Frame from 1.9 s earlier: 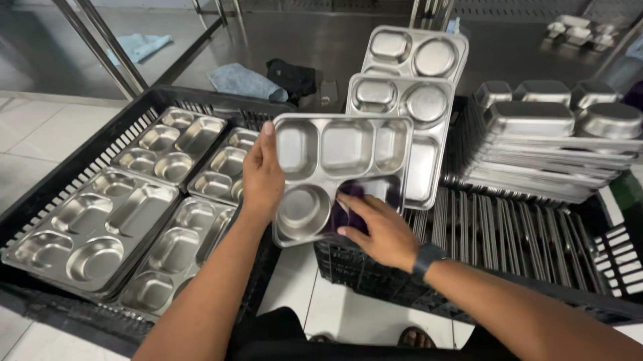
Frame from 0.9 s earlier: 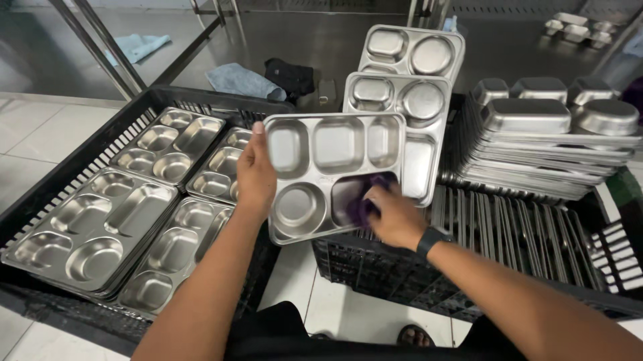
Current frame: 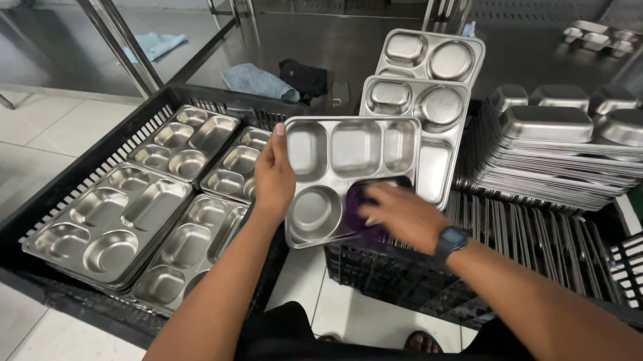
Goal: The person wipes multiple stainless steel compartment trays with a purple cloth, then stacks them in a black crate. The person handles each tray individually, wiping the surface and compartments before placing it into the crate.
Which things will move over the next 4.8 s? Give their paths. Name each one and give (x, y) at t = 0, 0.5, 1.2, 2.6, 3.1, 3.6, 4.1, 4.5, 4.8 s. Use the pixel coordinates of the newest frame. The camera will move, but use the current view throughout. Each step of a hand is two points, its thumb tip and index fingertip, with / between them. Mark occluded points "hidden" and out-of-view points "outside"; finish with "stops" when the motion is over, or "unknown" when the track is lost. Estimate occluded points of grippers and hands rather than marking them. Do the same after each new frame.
purple cloth: (364, 213) (360, 158) (410, 141) (397, 186) (392, 199) (335, 156) (366, 134) (408, 114) (345, 159)
steel compartment tray: (351, 180) (354, 176) (351, 176) (347, 180) (353, 178) (376, 204) (351, 182) (318, 165) (210, 125)
left hand: (280, 128)/(290, 129) (287, 124)/(296, 121) (291, 119)/(301, 117) (279, 123)/(293, 147) (292, 124)/(298, 119) (355, 171)/(332, 97) (324, 142)/(330, 92) (228, 102)/(242, 78) (52, 126)/(91, 104)
right hand: (391, 218)/(362, 210) (375, 180)/(369, 153) (421, 175)/(409, 143) (402, 209)/(398, 189) (387, 221)/(378, 204) (354, 147)/(359, 126) (403, 145)/(401, 131) (432, 107)/(439, 103) (350, 147)/(351, 147)

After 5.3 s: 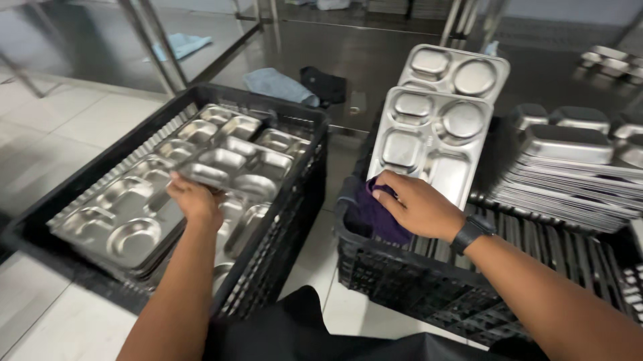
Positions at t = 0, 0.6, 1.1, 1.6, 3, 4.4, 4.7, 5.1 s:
purple cloth: (382, 213) (419, 220) (430, 196) (463, 203) (341, 160) (375, 191) (421, 143) (416, 161)
steel compartment tray: (233, 168) (262, 161) stops
steel compartment tray: (430, 150) (430, 150) (430, 150) (432, 147) (376, 190) (378, 184) (373, 187) (376, 190)
left hand: (177, 177)/(186, 177) (249, 166)/(241, 179) (409, 153)/(382, 126) (424, 148)/(384, 122) (311, 125)/(340, 138) (342, 132)/(343, 142) (332, 135)/(331, 142) (350, 140)/(344, 143)
right hand: (377, 196)/(380, 188) (414, 207)/(417, 199) (428, 172)/(450, 154) (470, 164)/(488, 160) (353, 184)/(347, 157) (373, 188)/(378, 171) (422, 159)/(435, 135) (398, 167)/(419, 149)

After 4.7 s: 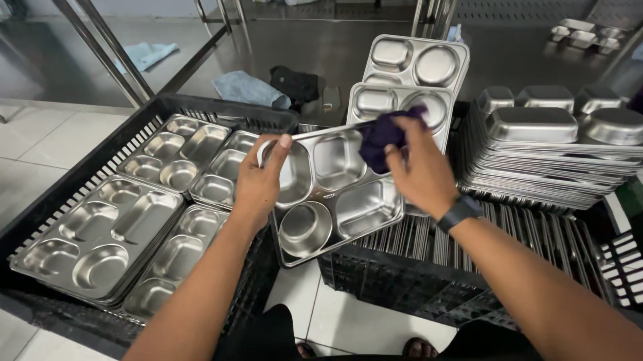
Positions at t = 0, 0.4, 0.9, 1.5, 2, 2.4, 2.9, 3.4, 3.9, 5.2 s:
purple cloth: (385, 138) (383, 156) (344, 185) (372, 190) (350, 216) (348, 223) (314, 226) (300, 223) (349, 235) (378, 150)
left hand: (287, 141)/(290, 147) (306, 145)/(303, 147) (288, 143)/(288, 148) (278, 147)/(278, 152) (284, 145)/(285, 152) (288, 145)/(288, 149) (279, 142)/(282, 147) (277, 137)/(284, 150) (272, 139)/(278, 149) (295, 145)/(291, 145)
right hand: (386, 156)/(398, 128) (364, 165)/(387, 143) (341, 203)/(344, 182) (363, 196)/(375, 175) (352, 233)/(351, 207) (351, 224)/(343, 210) (333, 248)/(318, 225) (315, 248)/(289, 240) (377, 248)/(354, 238) (365, 182)/(384, 165)

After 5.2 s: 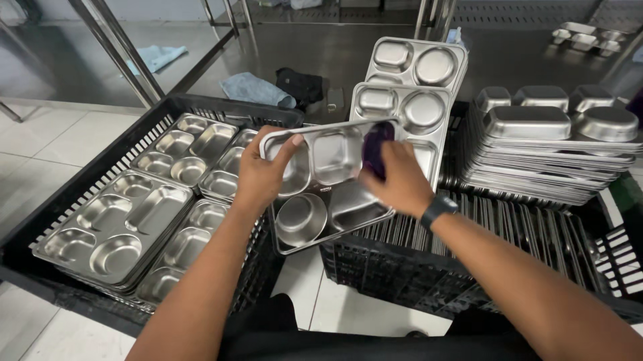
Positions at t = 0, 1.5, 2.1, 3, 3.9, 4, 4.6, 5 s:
purple cloth: (377, 148) (400, 143) (301, 201) (370, 216) (436, 171) (444, 165) (441, 188) (433, 190)
steel compartment tray: (334, 183) (317, 163) (282, 86) (243, 161) (240, 166) stops
steel compartment tray: (398, 145) (398, 145) (398, 145) (398, 145) (404, 143) (407, 144) (395, 133) (393, 130)
left hand: (298, 141)/(294, 142) (233, 112)/(231, 85) (181, 91)/(192, 80) (237, 138)/(215, 134) (392, 151)/(355, 122) (392, 151)/(355, 118) (385, 140)/(349, 112) (381, 138)/(345, 112)
right hand: (364, 178)/(382, 163) (412, 120)/(416, 117) (301, 172)/(303, 177) (360, 214)/(366, 205) (430, 157)/(449, 146) (438, 150)/(458, 139) (431, 171)/(447, 157) (423, 175)/(437, 155)

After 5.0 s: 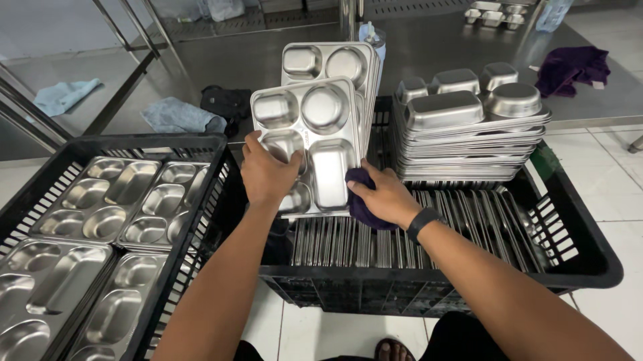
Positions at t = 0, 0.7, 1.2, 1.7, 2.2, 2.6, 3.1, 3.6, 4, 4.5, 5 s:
purple cloth: (366, 198) (366, 186) (333, 188) (316, 233) (269, 183) (277, 189) (250, 189) (238, 237) (275, 201) (249, 175) (274, 230)
steel compartment tray: (306, 147) (302, 139) (247, 108) (262, 202) (264, 220) (261, 221) (269, 220) (266, 220) (260, 223) (260, 219) (251, 218)
left hand: (301, 155)/(257, 134) (295, 150)/(249, 129) (262, 148)/(214, 100) (166, 165)/(192, 166) (184, 168)/(215, 160) (200, 165)/(225, 177) (203, 161)/(231, 164) (196, 165)/(226, 169) (186, 166)/(215, 167) (173, 166)/(197, 188) (165, 169)/(192, 188)
right hand: (352, 185)/(365, 161) (354, 173)/(358, 155) (315, 200)/(315, 171) (329, 245)/(306, 233) (275, 212)/(265, 174) (277, 190)/(284, 164) (248, 216)/(233, 191) (247, 228)/(236, 207) (283, 221)/(277, 183) (259, 221)/(262, 171) (293, 245)/(278, 231)

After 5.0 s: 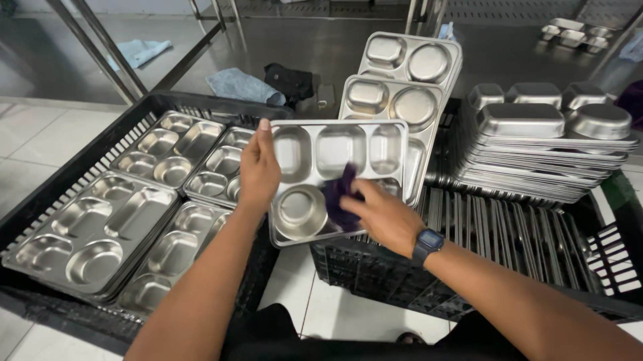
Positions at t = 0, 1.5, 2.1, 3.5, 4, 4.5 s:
purple cloth: (344, 201) (295, 216) (371, 197) (395, 170) (353, 146) (420, 139)
steel compartment tray: (337, 182) (332, 184) (332, 184) (338, 183) (350, 186) (337, 171)
left hand: (266, 126)/(281, 148) (262, 132)/(276, 147) (263, 130)/(274, 137) (305, 126)/(310, 128) (312, 135)/(305, 120) (258, 110)/(264, 112)
right hand: (360, 217)/(348, 202) (315, 243)/(296, 225) (374, 201)/(368, 188) (380, 189)/(389, 168) (339, 162)/(353, 129) (421, 128)/(432, 121)

